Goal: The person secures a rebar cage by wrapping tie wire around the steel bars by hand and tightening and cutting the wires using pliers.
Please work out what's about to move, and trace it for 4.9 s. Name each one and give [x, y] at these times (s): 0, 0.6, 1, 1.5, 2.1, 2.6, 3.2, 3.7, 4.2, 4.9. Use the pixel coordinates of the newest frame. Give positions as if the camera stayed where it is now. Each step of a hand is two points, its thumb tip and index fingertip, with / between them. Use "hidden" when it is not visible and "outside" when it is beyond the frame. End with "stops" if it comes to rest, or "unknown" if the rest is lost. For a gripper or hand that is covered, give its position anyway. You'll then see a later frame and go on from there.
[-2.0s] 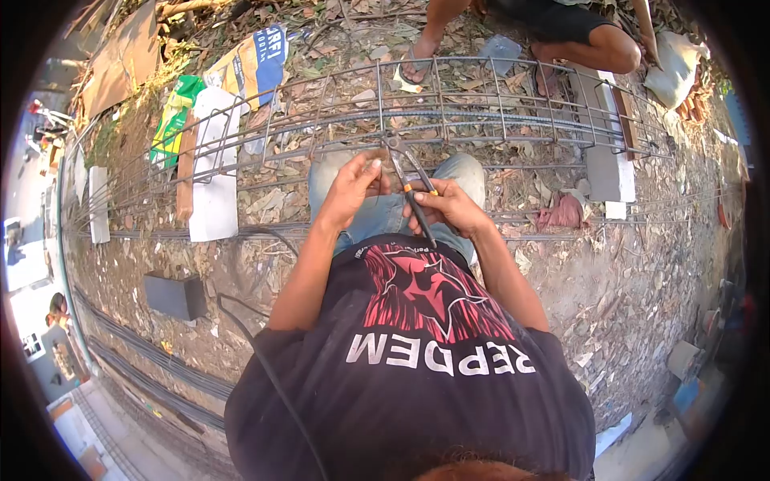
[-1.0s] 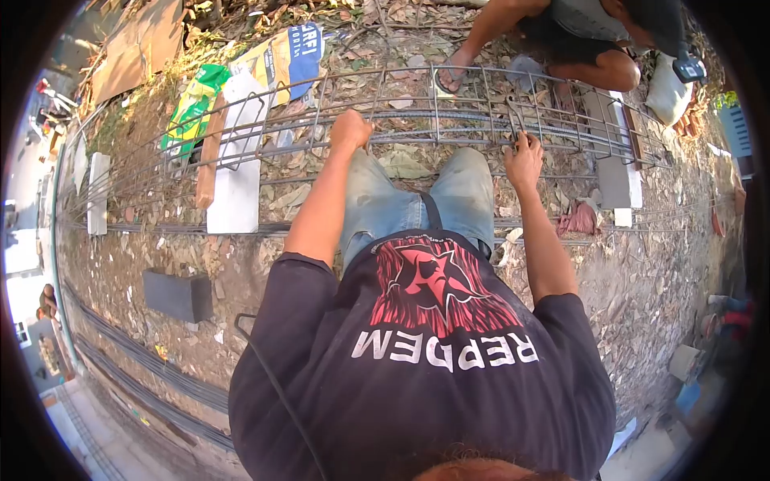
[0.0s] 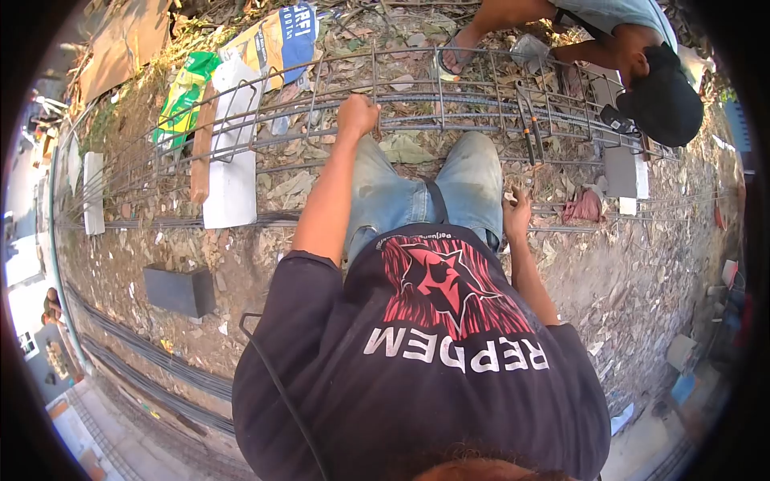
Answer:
thin piece of tie wire: hidden [440, 151] [440, 167] [443, 169] [436, 90] [442, 82] [438, 79] [438, 79] [436, 83] [440, 87]
left hand: [379, 105]/[371, 108] [436, 127]/[453, 132] [428, 143]/[431, 150] [430, 131]/[437, 145] [429, 79]/[416, 83] [442, 80]/[430, 85] [436, 83]/[428, 81] stops
right hand: [505, 198]/[513, 186] [443, 161]/[435, 159] [450, 189]/[443, 174] [451, 191]/[439, 184] [453, 103]/[455, 105] [451, 97]/[452, 92] [455, 72]/[454, 73] [457, 82]/[454, 70] [446, 86]/[445, 82] [451, 94]/[451, 92]

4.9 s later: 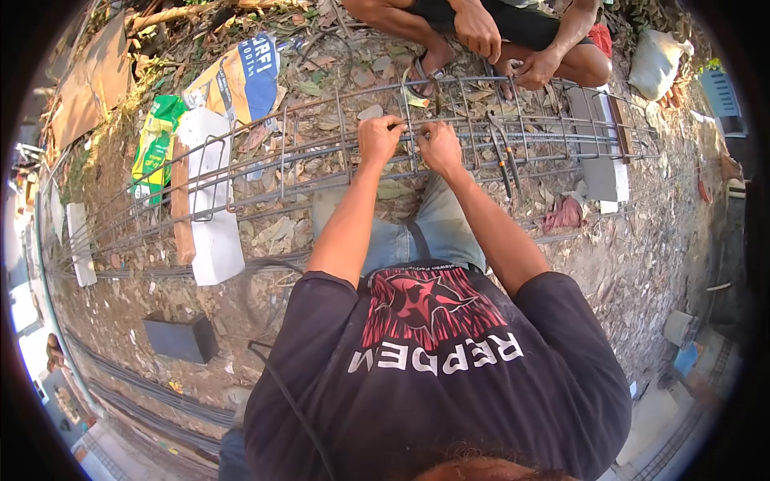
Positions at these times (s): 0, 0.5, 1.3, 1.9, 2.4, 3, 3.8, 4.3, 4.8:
black and orange pliers: [502, 153] [502, 153] [502, 153] [502, 153] [501, 144] [500, 134] [478, 94] [444, 93] [435, 99]
thin piece of tie wire: [410, 129] [410, 127] [423, 119] [409, 119] [410, 119] hidden hidden hidden hidden
left hand: [403, 126]/[400, 120] [410, 141]/[406, 123] [417, 117]/[418, 112] [380, 142]/[370, 130] [395, 167]/[388, 153] [422, 149]/[389, 160] [421, 150]/[404, 155] stops
right hand: [421, 135]/[422, 132] [411, 122]/[414, 121] [404, 133]/[407, 135] [414, 114]/[417, 113] [421, 125]/[419, 118] [493, 147]/[510, 134] [486, 115]/[485, 111] [462, 92]/[457, 85] [449, 102]/[448, 94]

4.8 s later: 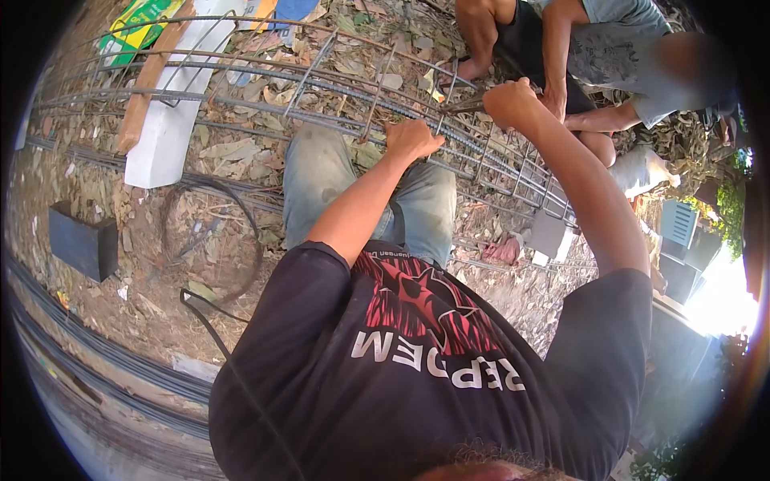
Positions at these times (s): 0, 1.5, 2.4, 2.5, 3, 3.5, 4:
black and orange pliers: [474, 106] [472, 114] [494, 136] [489, 135] [488, 155] [492, 159] [489, 146]
left hand: [441, 141]/[418, 138] [441, 141]/[419, 137] [441, 142]/[419, 138] [441, 141]/[419, 137] [446, 148]/[421, 136] [368, 129]/[358, 123] [363, 133]/[353, 123]
right hand: [504, 120]/[503, 112] [491, 124]/[501, 120] [483, 136]/[498, 143] [489, 145]/[501, 135] [491, 140]/[479, 147] [471, 170]/[482, 158] [463, 167]/[476, 149]

